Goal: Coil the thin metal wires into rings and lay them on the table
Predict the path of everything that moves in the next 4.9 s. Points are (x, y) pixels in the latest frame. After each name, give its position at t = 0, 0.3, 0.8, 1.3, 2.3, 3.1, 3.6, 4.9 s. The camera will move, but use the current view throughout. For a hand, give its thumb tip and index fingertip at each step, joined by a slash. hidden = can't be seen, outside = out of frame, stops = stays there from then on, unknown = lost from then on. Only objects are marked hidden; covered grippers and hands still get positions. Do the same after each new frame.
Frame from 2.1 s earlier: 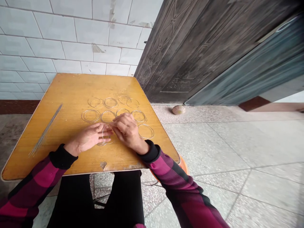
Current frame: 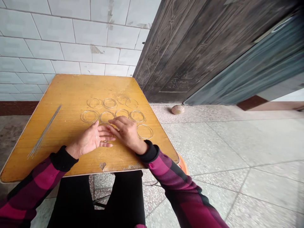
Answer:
thin metal wire: (106, 131) (107, 131) (104, 138) (102, 136) (104, 135) (102, 134) (102, 135) (100, 134)
left hand: (99, 119)/(111, 129) (99, 120)/(111, 130) (103, 128)/(103, 129) (99, 128)/(102, 132) (98, 118)/(110, 132) (103, 124)/(108, 129) (102, 122)/(108, 127) (98, 124)/(99, 117)
right hand: (109, 125)/(108, 123) (109, 125)/(108, 124) (108, 128)/(109, 131) (107, 128)/(109, 132) (107, 127)/(109, 131) (107, 126)/(111, 129) (107, 124)/(111, 128) (106, 129)/(108, 133)

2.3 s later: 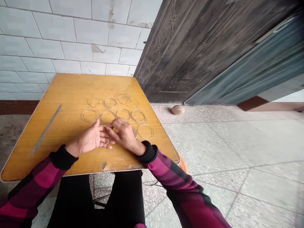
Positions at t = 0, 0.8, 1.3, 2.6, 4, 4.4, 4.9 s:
left hand: (99, 118)/(111, 131) (104, 124)/(109, 128) (103, 122)/(109, 127) (99, 124)/(100, 117) (101, 127)/(104, 126) (100, 127)/(102, 130) (99, 126)/(100, 130)

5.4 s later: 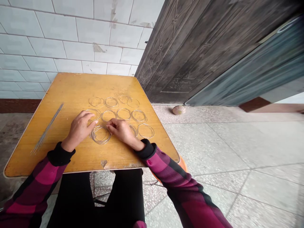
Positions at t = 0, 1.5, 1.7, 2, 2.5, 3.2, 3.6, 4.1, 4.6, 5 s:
thin metal wire: hidden (50, 125) (49, 125) (57, 129) (106, 118) (120, 126) (115, 134) (111, 140) (110, 142) (109, 143)
left hand: (96, 121)/(96, 117) (56, 124)/(55, 123) (55, 123)/(53, 123) (63, 115)/(62, 115) (108, 113)/(105, 112) (89, 103)/(95, 115) (93, 102)/(95, 122) (98, 118)/(96, 126) (100, 122)/(98, 132) (105, 127)/(96, 137)
right hand: (109, 126)/(108, 128) (119, 114)/(119, 117) (118, 114)/(118, 117) (117, 116)/(116, 117) (113, 130)/(107, 125) (145, 114)/(130, 124) (143, 107)/(134, 127) (138, 117)/(132, 132) (130, 123)/(129, 138) (121, 126)/(125, 140)

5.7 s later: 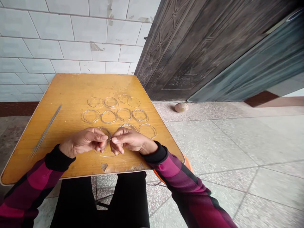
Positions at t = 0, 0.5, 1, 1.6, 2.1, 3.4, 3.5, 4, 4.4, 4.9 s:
thin metal wire: (107, 146) (109, 149) (110, 142) (110, 125) (111, 127) (111, 124) stops
left hand: (107, 138)/(100, 147) (109, 146)/(104, 151) (108, 141)/(108, 144) (103, 125)/(101, 125) (105, 125)/(102, 127) (102, 125)/(101, 127) (103, 125)/(101, 128) (103, 125)/(102, 128) (103, 125)/(102, 129) (103, 124)/(104, 124)
right hand: (112, 140)/(120, 150) (109, 148)/(115, 152) (111, 133)/(114, 143) (105, 149)/(109, 109) (104, 144)/(112, 109) (106, 144)/(119, 105) (105, 141)/(119, 104) (105, 142)/(114, 108) (105, 141)/(113, 107) (105, 138)/(112, 107)

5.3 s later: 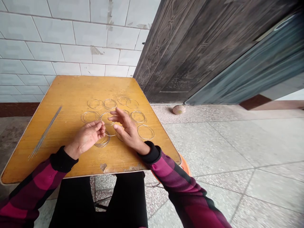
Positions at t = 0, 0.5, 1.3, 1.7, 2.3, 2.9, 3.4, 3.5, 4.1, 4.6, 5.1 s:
thin metal wire: (110, 124) (107, 133) (107, 141) (106, 140) (104, 137) (107, 134) (107, 134) (107, 134) (107, 134) (106, 133) (106, 132)
left hand: (102, 124)/(103, 125) (104, 126)/(100, 125) (105, 134)/(103, 137) (106, 133)/(103, 133) (100, 128)/(101, 134) (102, 120)/(112, 129) (102, 120)/(113, 137) (102, 119)/(112, 137) (101, 118)/(110, 140) (104, 120)/(113, 132) (103, 121)/(113, 132)
right hand: (113, 127)/(114, 107) (111, 125)/(107, 125) (107, 133)/(105, 127) (108, 132)/(108, 135) (109, 130)/(107, 131) (112, 126)/(111, 129) (110, 128)/(108, 131) (110, 129)/(108, 131) (109, 131)/(107, 134) (111, 126)/(110, 128) (112, 125)/(108, 125)

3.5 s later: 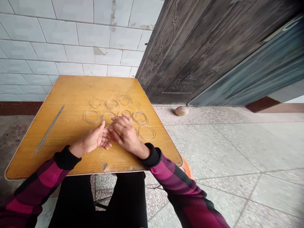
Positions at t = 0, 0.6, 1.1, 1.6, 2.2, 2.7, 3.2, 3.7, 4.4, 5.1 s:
thin metal wire: (108, 134) (108, 134) (107, 133) (107, 131) (105, 133) (105, 135) (108, 127) (109, 130) (109, 123) (111, 126)
left hand: (104, 119)/(113, 137) (103, 118)/(111, 140) (105, 120)/(114, 132) (105, 120)/(114, 132) (103, 125)/(105, 125) (103, 128)/(107, 130) (98, 122)/(98, 127) (101, 125)/(101, 130) (99, 123)/(95, 123) (102, 128)/(99, 129)
right hand: (111, 128)/(109, 131) (110, 131)/(108, 133) (112, 126)/(111, 128) (113, 125)/(109, 124) (111, 127)/(109, 130) (110, 128)/(108, 131) (103, 148)/(109, 112) (101, 149)/(108, 114) (105, 144)/(119, 105) (107, 143)/(113, 108)

